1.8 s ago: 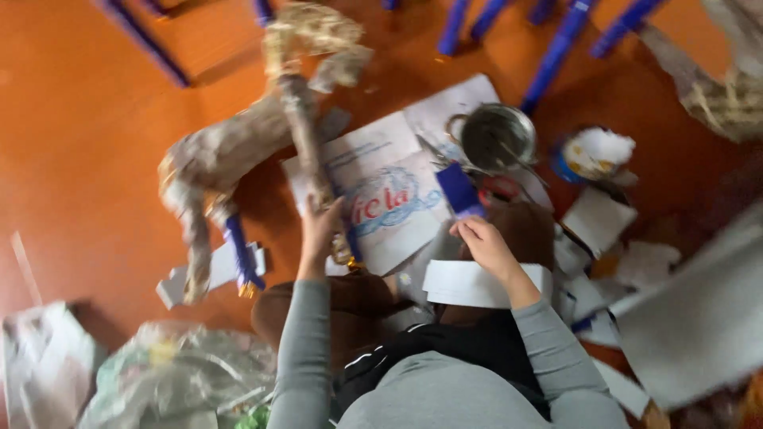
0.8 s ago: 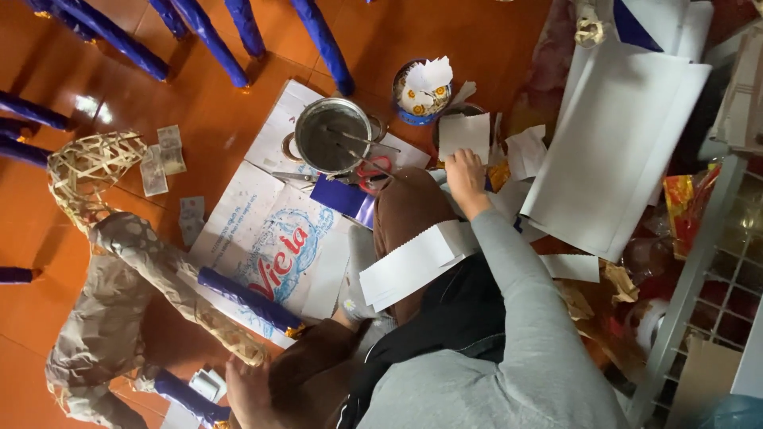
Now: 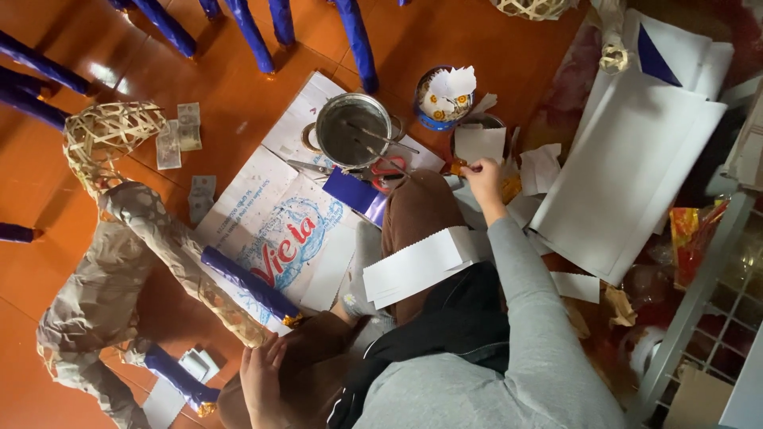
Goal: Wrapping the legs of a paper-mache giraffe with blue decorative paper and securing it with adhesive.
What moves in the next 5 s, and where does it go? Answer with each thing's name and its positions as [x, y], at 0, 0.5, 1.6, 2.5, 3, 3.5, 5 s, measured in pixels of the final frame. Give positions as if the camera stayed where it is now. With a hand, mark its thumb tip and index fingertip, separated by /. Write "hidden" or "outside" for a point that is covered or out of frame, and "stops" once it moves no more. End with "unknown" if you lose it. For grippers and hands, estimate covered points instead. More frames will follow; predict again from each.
gold foil piece with white backing: [501, 185] [508, 114] [291, 301] [256, 318] [262, 317] [278, 307] [289, 293]
left hand: [260, 349]/[263, 336] [274, 335]/[285, 332] [281, 313]/[285, 301] [280, 314]/[273, 306] [276, 310]/[278, 305] [258, 299]/[256, 300] [272, 275]/[249, 275]
right hand: [462, 169]/[471, 172] [519, 133]/[520, 130] [313, 286]/[313, 282] [248, 317]/[253, 311] [251, 308]/[255, 303] [264, 303]/[261, 297] [300, 289]/[286, 274]

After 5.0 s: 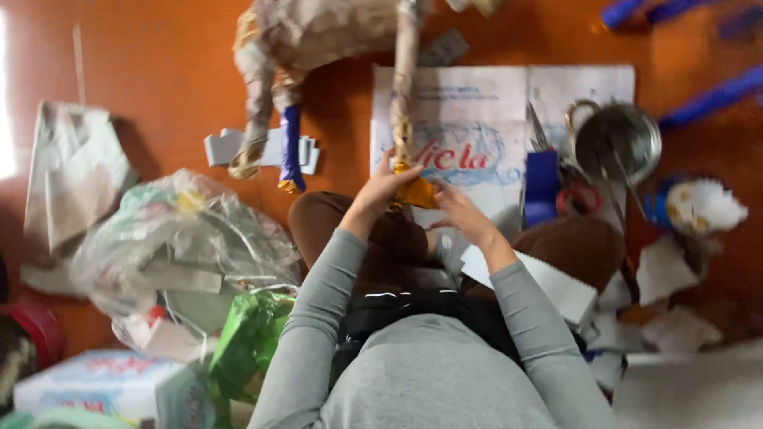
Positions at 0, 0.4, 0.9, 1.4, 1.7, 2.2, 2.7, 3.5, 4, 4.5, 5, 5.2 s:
paper-mache giraffe with woven bamboo head: [346, 24] [353, 28] [356, 29] [352, 28] [350, 26] [350, 25] [336, 27] [328, 36] [331, 40] [342, 13] stops
gold foil piece with white backing: [415, 192] [412, 189] [412, 190] [408, 184] [405, 187] [405, 190] [399, 194] [390, 202] [397, 186] stops
blue paper strip with white backing: [542, 284] [542, 284] [542, 284] [542, 284] [542, 284] [542, 284] [546, 287] [587, 157] [615, 217] [524, 195] [456, 180] [463, 184]
left hand: [422, 166]/[397, 146] [427, 165]/[398, 145] [431, 170]/[409, 150] [431, 175]/[407, 147] [424, 173]/[406, 149] [419, 175]/[409, 153] [412, 179]/[390, 146] [394, 168]/[381, 163] [395, 151]/[369, 144] [355, 146]/[381, 167] [376, 148]/[378, 159] [376, 149]/[378, 159]
right hand: [434, 199]/[431, 177] [418, 184]/[428, 188] [414, 173]/[424, 173] [419, 172]/[412, 157] [406, 176]/[410, 155] [400, 185]/[419, 145] [490, 269]/[490, 251] [593, 134]/[599, 131] [565, 153]/[558, 154] [401, 150]/[390, 141] [421, 180]/[406, 207] [422, 166]/[426, 170]

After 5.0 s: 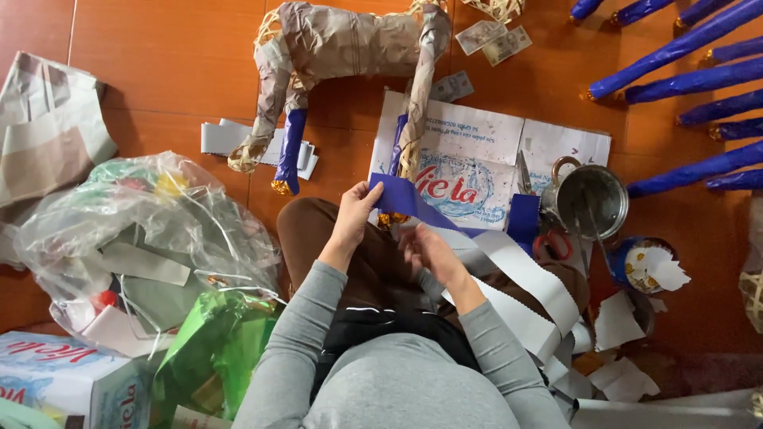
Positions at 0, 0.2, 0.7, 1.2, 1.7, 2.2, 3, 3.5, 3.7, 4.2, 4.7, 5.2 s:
blue paper strip with white backing: [459, 229] [464, 234] [472, 234] [480, 233] [504, 215] [503, 238] [402, 196] [554, 143] [531, 170] [452, 197] [422, 201] [366, 77]
left hand: [384, 181]/[382, 191] [382, 181]/[381, 191] [387, 186]/[376, 185] [427, 201]/[395, 180] [425, 204]/[398, 179] [421, 191]/[401, 180] [383, 193]/[345, 160] [485, 169]/[519, 154] [436, 179]/[427, 152] [424, 199]/[396, 171] [433, 208]/[401, 168] [430, 102]/[432, 74]
right hand: [421, 219]/[401, 242] [423, 206]/[426, 210] [420, 200]/[425, 197] [421, 204]/[425, 200] [468, 208]/[460, 219] [438, 177]/[424, 176] [393, 190]/[409, 181] [401, 198]/[430, 185] [428, 189]/[428, 211] [424, 196]/[418, 210] [396, 170]/[395, 171] [389, 184]/[424, 155]

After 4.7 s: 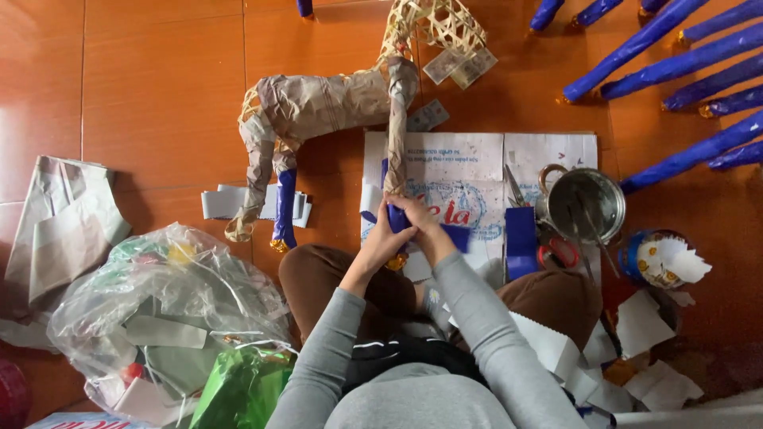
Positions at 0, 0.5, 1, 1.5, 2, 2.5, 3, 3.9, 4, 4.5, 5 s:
blue paper strip with white backing: [399, 222] [325, 127] [430, 190] [425, 203] [373, 184] [434, 114] [451, 146] [393, 156] [393, 155] [392, 155] [384, 149]
left hand: [421, 227]/[388, 194] [399, 132]/[394, 108] [417, 192]/[382, 174] [409, 198]/[380, 171] [402, 197]/[374, 167] [443, 156]/[430, 99] [403, 176]/[374, 156] [408, 198]/[377, 170] [410, 198]/[378, 169] [406, 197]/[377, 171] [407, 191]/[379, 172]
right hand: [384, 197]/[385, 198] [377, 211]/[405, 180] [417, 188]/[419, 202] [416, 186]/[408, 187] [390, 164]/[380, 175] [406, 178]/[404, 166] [418, 170]/[411, 182] [386, 182]/[392, 169] [387, 182]/[395, 169] [389, 182]/[394, 172] [378, 176]/[384, 170]

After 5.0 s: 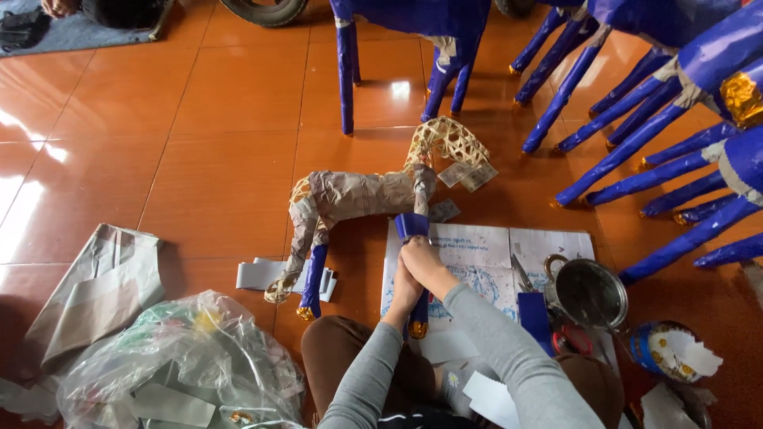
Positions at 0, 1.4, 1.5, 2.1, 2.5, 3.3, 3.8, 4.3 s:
paper-mache giraffe with woven bamboo head: [373, 194] [381, 193] [381, 193] [380, 195] [385, 192] [378, 189] [384, 191] [386, 185]
blue paper strip with white backing: [412, 226] [432, 237] [430, 240] [439, 252] [439, 256] [430, 260] [412, 253] [442, 245]
left hand: [435, 262]/[408, 245] [443, 273]/[410, 252] [446, 275]/[413, 251] [435, 276]/[416, 248] [451, 273]/[422, 244] [440, 268]/[419, 249] [422, 235]/[385, 205] [478, 225]/[442, 181]
right hand: [404, 251]/[410, 246] [421, 233]/[430, 231] [420, 239]/[426, 241] [432, 264]/[437, 265] [439, 258]/[445, 267] [433, 244]/[427, 252] [426, 235]/[416, 249] [443, 240]/[438, 258]

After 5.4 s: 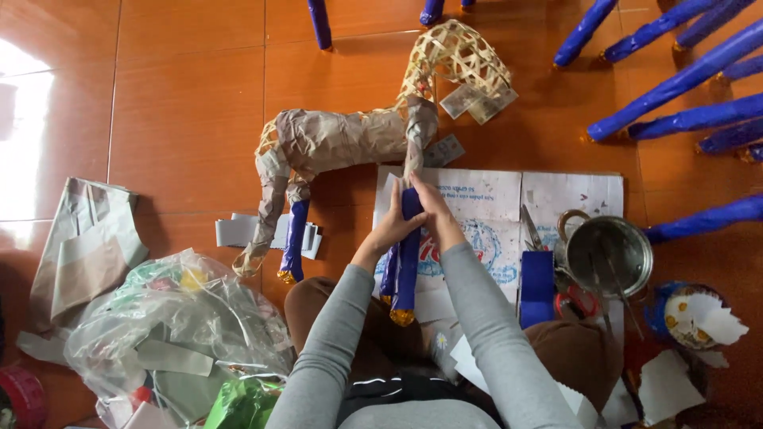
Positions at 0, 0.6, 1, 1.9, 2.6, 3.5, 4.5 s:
paper-mache giraffe with woven bamboo head: [355, 137] [352, 152] [346, 147] [349, 142] [354, 142] [361, 136] [372, 134]
blue paper strip with white backing: [409, 232] [395, 252] [396, 244] [400, 239] [404, 242] [403, 273] [416, 236]
long-handled glue brush: [622, 292] [622, 292] [586, 280] [425, 239] [405, 222] [557, 258] [612, 283]
left hand: [432, 212]/[397, 174] [404, 188]/[407, 193] [398, 184]/[394, 182] [395, 178]/[402, 175] [375, 166]/[403, 166] [424, 199]/[411, 171] [438, 191]/[418, 174]
right hand: [401, 171]/[404, 187] [436, 219]/[444, 213] [592, 313]/[588, 297] [454, 265]/[450, 243] [428, 237]/[419, 224] [519, 266]/[531, 258] [398, 256]/[409, 246]

